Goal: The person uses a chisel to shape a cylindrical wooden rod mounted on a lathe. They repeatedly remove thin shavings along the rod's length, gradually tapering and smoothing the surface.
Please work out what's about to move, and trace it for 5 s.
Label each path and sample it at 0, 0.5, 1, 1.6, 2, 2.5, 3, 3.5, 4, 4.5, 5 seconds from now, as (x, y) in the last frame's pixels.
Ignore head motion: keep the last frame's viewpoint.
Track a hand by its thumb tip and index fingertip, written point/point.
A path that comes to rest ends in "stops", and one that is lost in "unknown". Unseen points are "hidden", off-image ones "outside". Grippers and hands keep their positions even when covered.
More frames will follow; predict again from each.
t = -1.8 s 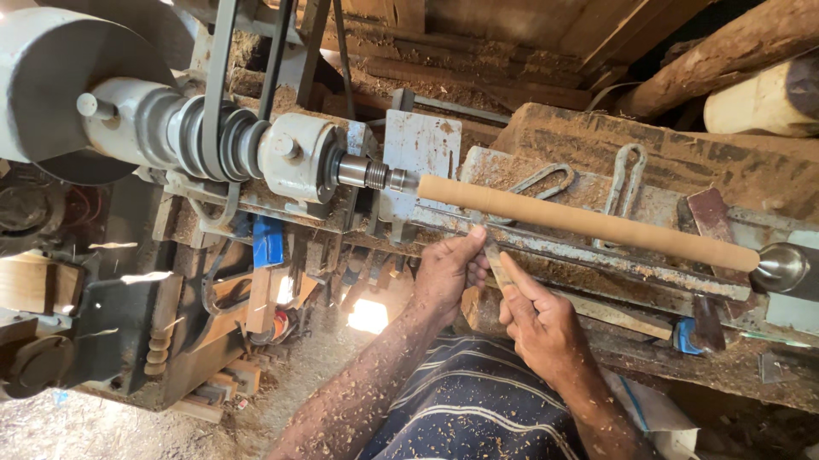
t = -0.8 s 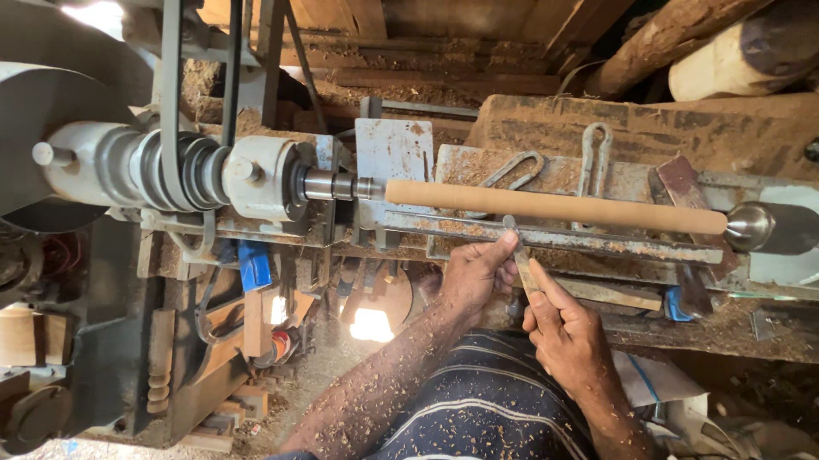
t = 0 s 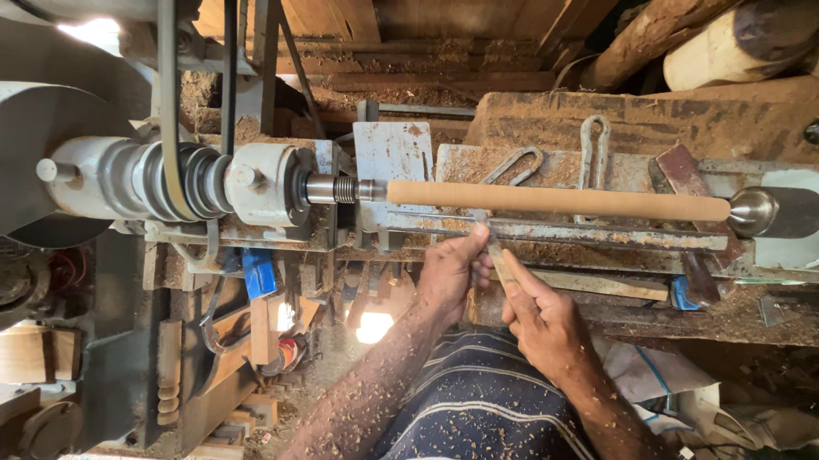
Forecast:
flat metal chisel: (500, 267) (471, 262) (452, 259) (433, 257) (426, 256) (444, 259) (476, 261) (499, 264) (519, 268) (537, 270) (555, 273)
left hand: (480, 230)/(487, 255) (444, 228)/(454, 249) (421, 224)/(431, 248) (398, 221)/(411, 243) (390, 221)/(404, 243) (413, 224)/(426, 244) (450, 227)/(459, 248) (475, 229)/(481, 255) (497, 230)/(503, 257) (519, 233)/(524, 257) (539, 235)/(541, 262)
right hand: (510, 290)/(506, 257) (480, 283)/(474, 250) (460, 277)/(453, 245) (438, 271)/(428, 239) (432, 268)/(421, 237) (453, 274)/(446, 242) (485, 283)/(479, 250) (507, 286)/(502, 254) (528, 290)/(522, 259) (545, 294)/(541, 263) (562, 296)/(559, 265)

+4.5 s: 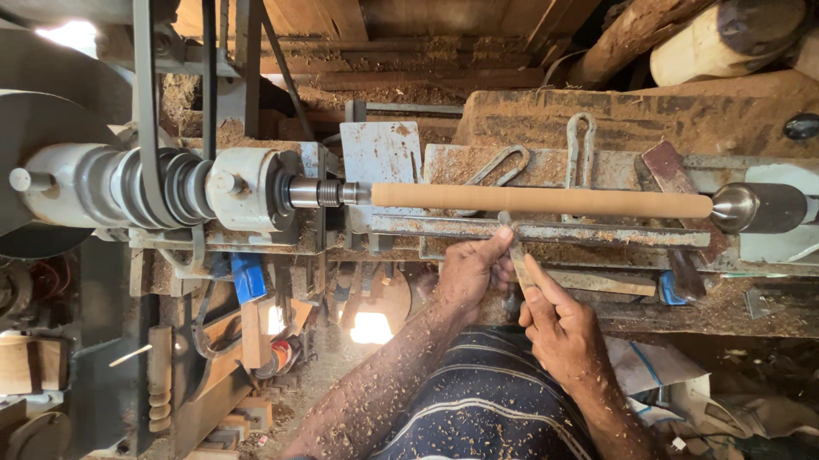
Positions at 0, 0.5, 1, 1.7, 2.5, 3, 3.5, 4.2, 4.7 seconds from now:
flat metal chisel: (522, 270) (540, 272) (561, 275) (548, 275) (501, 270) (473, 266) (453, 262) (425, 261) (418, 258)
left hand: (504, 233)/(510, 257) (524, 235)/(527, 261) (551, 237)/(550, 263) (538, 237)/(537, 265) (485, 231)/(488, 258) (455, 227)/(459, 255) (431, 226)/(436, 254) (398, 225)/(409, 248) (388, 225)/(401, 247)
right hand: (530, 294)/(526, 262) (547, 296)/(545, 264) (568, 300)/(567, 268) (552, 302)/(551, 270) (504, 297)/(507, 260) (478, 291)/(479, 256) (460, 287)/(458, 251) (431, 283)/(429, 247) (425, 280)/(422, 245)

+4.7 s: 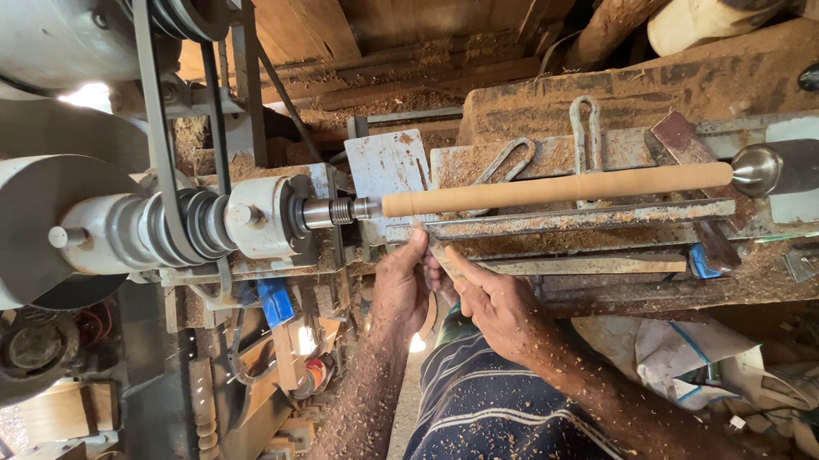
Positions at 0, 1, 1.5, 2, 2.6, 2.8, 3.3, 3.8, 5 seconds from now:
flat metal chisel: (449, 264) (451, 262) (483, 259) (504, 261) (587, 262) (618, 271) (612, 281) (619, 275) (596, 272)
left hand: (415, 236)/(429, 255) (417, 234)/(430, 259) (455, 230)/(465, 254) (479, 230)/(487, 253) (529, 240)/(529, 247) (508, 178)/(478, 194) (546, 178)/(508, 202) (613, 254)/(604, 260) (588, 240)/(591, 268)
right hand: (460, 286)/(451, 251) (466, 284)/(454, 248) (497, 283)/(487, 249) (518, 286)/(509, 251) (596, 298)/(593, 257) (625, 306)/(622, 266) (621, 310)/(618, 269) (623, 297)/(617, 256) (600, 295)/(596, 255)

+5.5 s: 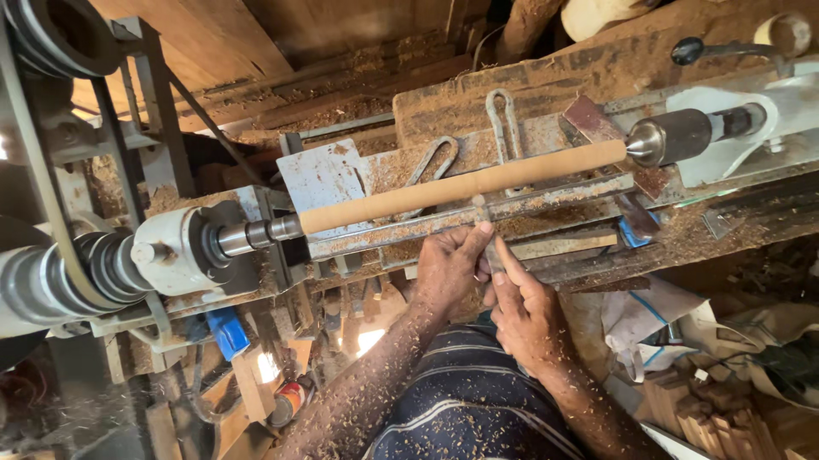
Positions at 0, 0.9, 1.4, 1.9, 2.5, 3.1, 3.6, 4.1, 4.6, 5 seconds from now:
flat metal chisel: (494, 258) (439, 270) (402, 275) (384, 281) (387, 279) (422, 272) (456, 262) (512, 253) (535, 250) (567, 246)
left hand: (488, 227)/(493, 255) (427, 241)/(439, 264) (389, 247)/(399, 270) (368, 252)/(381, 270) (366, 254)/(379, 268) (402, 246)/(415, 263) (440, 235)/(450, 256) (500, 226)/(506, 251) (525, 221)/(530, 248) (560, 215)/(563, 242)
right hand: (499, 278)/(496, 240) (443, 293)/(440, 253) (408, 298)/(403, 258) (390, 299)/(384, 262) (395, 297)/(383, 261) (433, 289)/(419, 256) (468, 282)/(456, 249) (523, 273)/(511, 240) (546, 271)/(534, 238) (575, 267)/(565, 234)

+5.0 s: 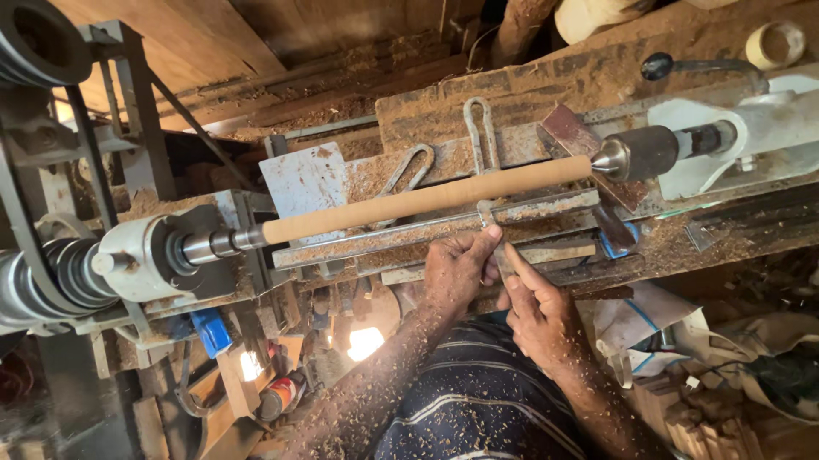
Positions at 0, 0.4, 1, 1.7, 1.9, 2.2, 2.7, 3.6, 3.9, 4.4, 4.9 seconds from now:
flat metal chisel: (503, 261) (500, 261) (476, 266) (475, 264) (494, 261) (518, 258) (528, 258) (498, 264) (567, 256) (565, 252) (546, 254)
left hand: (495, 229)/(500, 257) (490, 230)/(498, 254) (466, 234)/(476, 252) (457, 236)/(477, 247) (479, 233)/(495, 248) (503, 227)/(518, 246) (515, 226)/(526, 245) (481, 233)/(493, 253) (552, 227)/(566, 244) (550, 220)/(565, 237) (530, 222)/(543, 240)
right hand: (509, 283)/(504, 247) (504, 284)/(501, 249) (480, 286)/(478, 248) (481, 285)/(478, 247) (500, 284)/(498, 247) (524, 278)/(518, 243) (532, 279)/(531, 241) (506, 281)/(501, 244) (573, 277)/(568, 241) (571, 269)/(567, 233) (550, 272)/(545, 236)

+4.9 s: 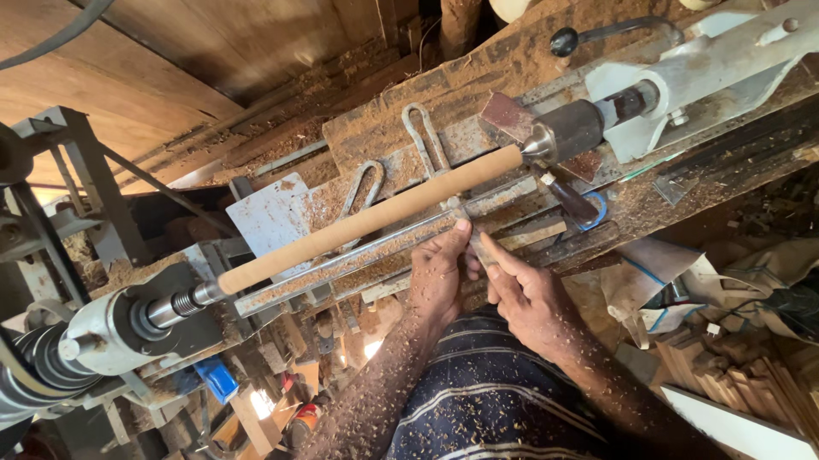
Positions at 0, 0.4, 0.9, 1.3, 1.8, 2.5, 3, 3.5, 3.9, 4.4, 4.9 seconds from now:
flat metal chisel: (484, 253) (464, 261) (509, 242) (532, 232) (554, 222) (573, 222) (639, 246) (586, 230) (569, 246) (570, 224) (573, 217)
left hand: (463, 225)/(480, 239) (442, 233)/(458, 246) (489, 213)/(508, 223) (512, 201)/(531, 210) (535, 190)/(552, 204) (556, 188)/(567, 209) (490, 160)/(459, 191) (483, 162)/(450, 189) (551, 204)/(555, 217) (549, 178)/(562, 206) (550, 175)/(564, 197)
right hand: (487, 272)/(480, 235) (472, 276)/(462, 240) (515, 259)/(507, 223) (536, 246)/(529, 210) (560, 237)/(552, 200) (580, 238)/(571, 202) (613, 267)/(600, 257) (580, 250)/(568, 231) (573, 241)/(564, 202) (567, 224)/(558, 187) (569, 211)/(550, 178)

